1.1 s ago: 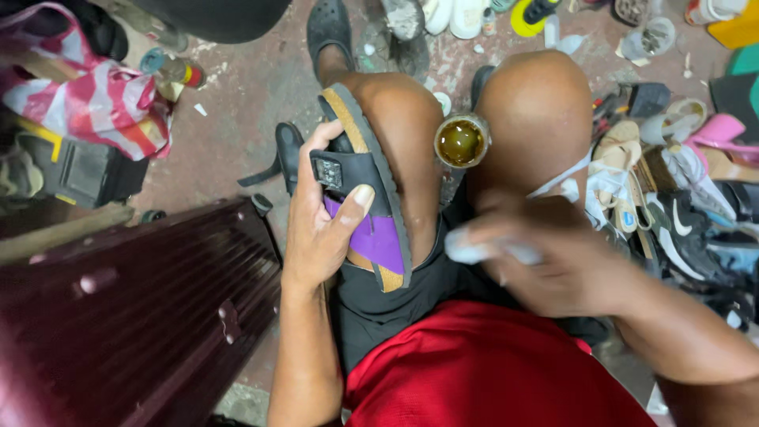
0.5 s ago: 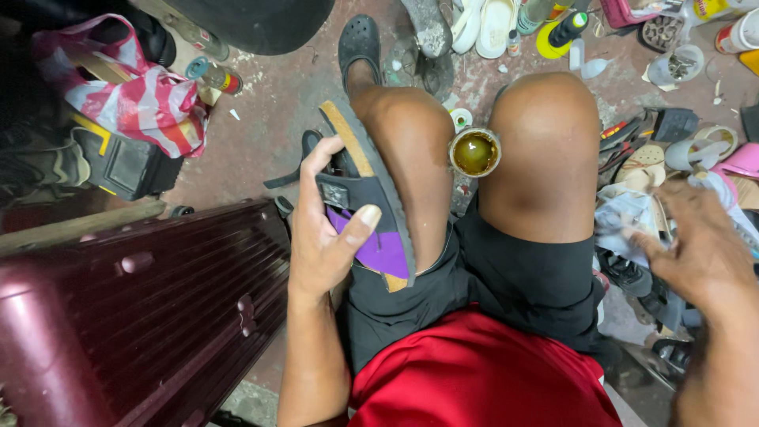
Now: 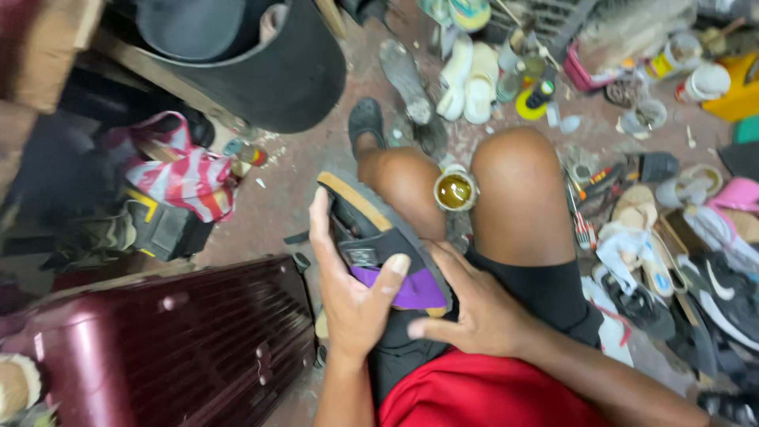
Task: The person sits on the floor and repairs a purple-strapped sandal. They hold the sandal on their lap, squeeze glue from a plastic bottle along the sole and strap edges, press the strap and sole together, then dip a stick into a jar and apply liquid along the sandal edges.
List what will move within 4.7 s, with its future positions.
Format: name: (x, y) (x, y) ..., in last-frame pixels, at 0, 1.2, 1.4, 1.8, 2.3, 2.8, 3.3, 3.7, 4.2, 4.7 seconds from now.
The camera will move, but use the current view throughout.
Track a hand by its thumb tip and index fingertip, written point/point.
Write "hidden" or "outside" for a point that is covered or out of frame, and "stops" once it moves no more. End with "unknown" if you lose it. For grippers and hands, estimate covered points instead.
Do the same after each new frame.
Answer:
purple-strapped black sandal: (385, 249) (298, 202) (293, 201) (312, 185) stops
glass jar of amber glue: (454, 191) (451, 195) (455, 195) (491, 192) (510, 186) (416, 150) (384, 188) (467, 162) (501, 234) (477, 242)
gray jar lid: (580, 173) (580, 173) (580, 173) (580, 173) (580, 173) (580, 173) (607, 173) (634, 172) (528, 251) (511, 248)
left hand: (408, 262)/(322, 193) (256, 250)/(269, 237) (271, 230)/(279, 217) (292, 191)/(308, 190) (488, 220)/(487, 146) (432, 179)/(407, 123) (400, 209)/(379, 162) (479, 202)/(455, 146) (516, 276)/(507, 225) (487, 277)/(481, 223)
right hand: (421, 325)/(420, 247) (451, 219)/(447, 153) (454, 216)/(455, 154) (481, 218)/(502, 147) (483, 226)/(533, 138) (601, 182)/(614, 169) (583, 156)/(595, 148) (657, 147)/(645, 148) (543, 262)/(520, 218) (505, 268)/(496, 215)

